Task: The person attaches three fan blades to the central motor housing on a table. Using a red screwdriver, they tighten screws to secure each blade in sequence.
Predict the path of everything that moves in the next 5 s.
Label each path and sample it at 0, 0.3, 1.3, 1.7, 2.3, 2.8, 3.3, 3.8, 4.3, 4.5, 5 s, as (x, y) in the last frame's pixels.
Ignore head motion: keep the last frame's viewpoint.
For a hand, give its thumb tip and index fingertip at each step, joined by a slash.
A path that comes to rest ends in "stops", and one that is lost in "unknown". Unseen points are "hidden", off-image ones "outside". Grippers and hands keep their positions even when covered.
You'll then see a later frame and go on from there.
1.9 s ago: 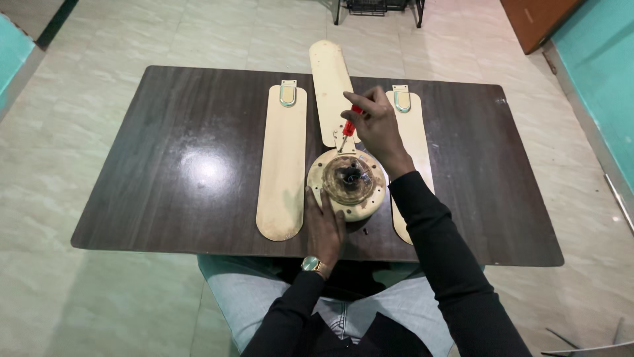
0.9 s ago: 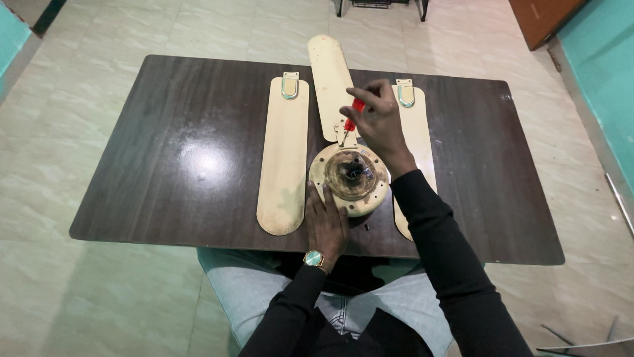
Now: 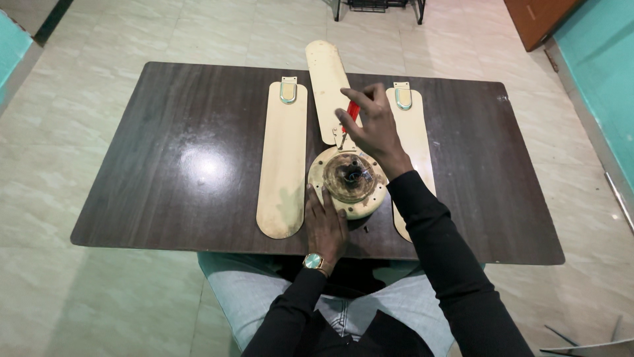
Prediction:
red-handled screwdriver: (349, 122) (348, 123) (351, 119) (350, 119) (353, 122) (347, 120) (375, 133) stops
cream fan blade: (328, 91) (328, 91) (328, 91) (328, 91) (328, 91) (328, 91) (328, 91) (336, 95) (341, 95) stops
left hand: (341, 210)/(322, 188) (341, 210)/(322, 188) (340, 209)/(324, 186) (341, 211)/(323, 186) (322, 171)/(317, 162) (335, 151)/(336, 147) (340, 152)/(337, 152) stops
right hand: (347, 115)/(345, 91) (350, 110)/(347, 80) (342, 115)/(347, 92) (349, 114)/(343, 90) (346, 120)/(354, 98) (350, 121)/(344, 91) (359, 131)/(365, 137) (357, 141)/(362, 140) stops

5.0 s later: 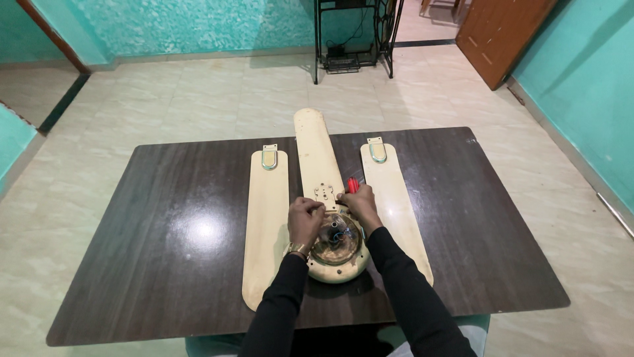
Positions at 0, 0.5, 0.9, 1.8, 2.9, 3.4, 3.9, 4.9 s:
red-handled screwdriver: (354, 188) (354, 189) (352, 188) (352, 183) (356, 188) (361, 198) (384, 201) (400, 281)
cream fan blade: (317, 157) (316, 157) (316, 155) (317, 150) (319, 154) (324, 158) (335, 107) (288, 242)
left hand: (324, 207)/(321, 206) (322, 207)/(321, 206) (325, 205)/(317, 209) (329, 290)/(335, 281) (320, 222)/(326, 222) (329, 228)/(332, 224) (300, 216)/(306, 203) (290, 242)/(309, 226)
right hand: (338, 195)/(345, 195) (338, 195)/(346, 195) (338, 194)/(344, 196) (339, 189)/(344, 192) (341, 193)/(346, 194) (344, 185)/(349, 190) (363, 191)/(365, 189) (403, 246)/(406, 245)

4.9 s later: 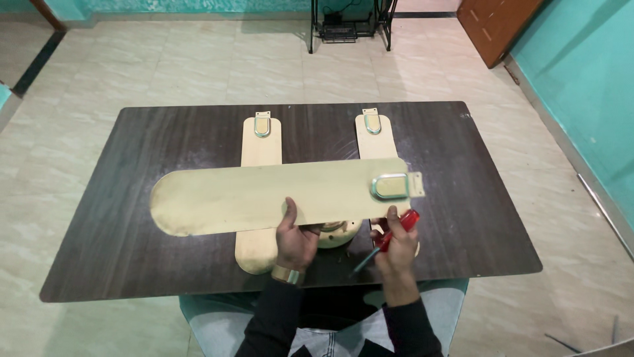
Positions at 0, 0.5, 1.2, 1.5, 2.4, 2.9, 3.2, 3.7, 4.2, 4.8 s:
red-handled screwdriver: (388, 239) (398, 241) (427, 215) (410, 217) (392, 233) (348, 233) (359, 245) (362, 245) (377, 243) (380, 215)
cream fan blade: (284, 195) (318, 197) (318, 252) (311, 251) (364, 194) (267, 159) (205, 187) (208, 187) (219, 181) (220, 178)
round cream fan motor housing: (332, 231) (332, 231) (332, 231) (332, 231) (332, 231) (332, 231) (332, 231) (332, 231) (332, 231) (327, 191)
left hand: (285, 199)/(304, 186) (229, 213)/(253, 192) (249, 215)/(245, 221) (236, 228)/(235, 229) (269, 249)/(276, 234) (258, 250)/(253, 234) (219, 245)/(214, 234) (220, 247)/(198, 251) (217, 253)/(198, 253) (310, 229)/(293, 217)
right hand: (393, 207)/(395, 207) (425, 211)/(414, 211) (431, 217)/(422, 224) (413, 225)/(404, 221) (402, 203)/(403, 195) (338, 205)/(335, 189) (353, 213)/(348, 202) (361, 217)/(360, 210) (385, 215)/(383, 212) (375, 218)/(389, 199)

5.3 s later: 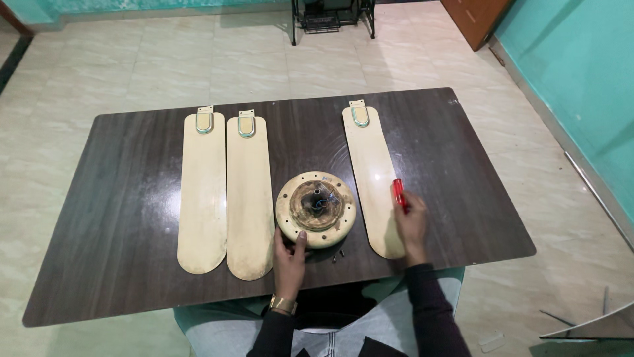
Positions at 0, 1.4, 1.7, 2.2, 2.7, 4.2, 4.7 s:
red-handled screwdriver: (401, 201) (418, 207) stops
round cream fan motor housing: (316, 208) (314, 206) (316, 207) (314, 204) (319, 204) (319, 198) (322, 248)
left hand: (303, 233)/(284, 220) (320, 219)/(312, 206) (347, 198)/(327, 191) (365, 208)/(331, 193) (315, 218)/(305, 207) (259, 194)/(280, 190) (249, 219)/(265, 183)
right hand: (397, 202)/(401, 190) (341, 194)/(349, 184) (342, 196)/(350, 185) (339, 196)/(349, 183) (345, 193)/(354, 183) (377, 178)/(359, 179) (374, 194)/(346, 178)

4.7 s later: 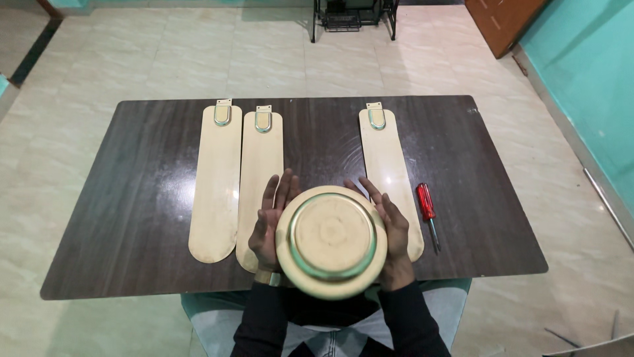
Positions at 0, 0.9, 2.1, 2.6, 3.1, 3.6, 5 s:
round cream fan motor housing: (331, 241) (345, 246) (342, 241) (342, 239) (351, 217) (337, 256) (341, 214)
left hand: (261, 210)/(279, 177) (290, 220)/(310, 193) (319, 187)/(341, 184) (262, 212)/(306, 193) (265, 204)/(319, 203) (282, 207)/(323, 211) (299, 195)/(305, 186)
right hand: (385, 195)/(358, 178) (390, 198)/(358, 181) (397, 215)/(377, 193) (387, 199)/(372, 191) (410, 202)/(380, 191) (352, 310)/(369, 230) (382, 207)/(381, 186)

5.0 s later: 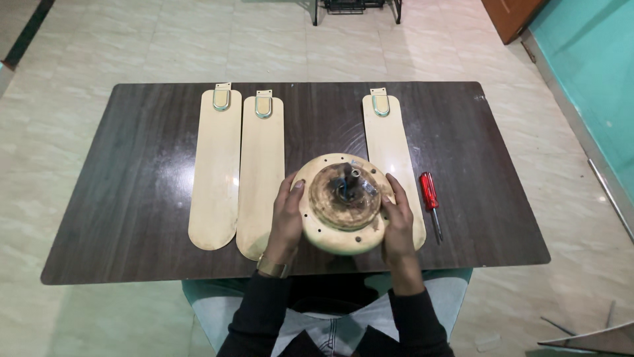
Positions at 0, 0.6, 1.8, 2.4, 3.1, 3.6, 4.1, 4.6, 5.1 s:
round cream fan motor housing: (344, 203) (340, 203) (328, 163) (324, 167) stops
small metal screws: hidden hidden (344, 234) (344, 234) (344, 234) (344, 234) (344, 234) (337, 239) (335, 246)
left hand: (300, 184)/(306, 174) (296, 186)/(303, 176) (292, 149)/(297, 145) (293, 156)/(289, 150) (296, 150)/(295, 144) (296, 150)/(288, 143) (344, 258)/(332, 223) (337, 246)/(336, 232) (331, 249)/(335, 243)
right hand: (387, 197)/(385, 174) (381, 196)/(381, 173) (362, 153)/(361, 147) (353, 159)/(357, 151) (357, 164)/(359, 157) (354, 160)/(358, 153) (355, 227)/(355, 213) (357, 247)/(344, 228) (347, 253)/(338, 238)

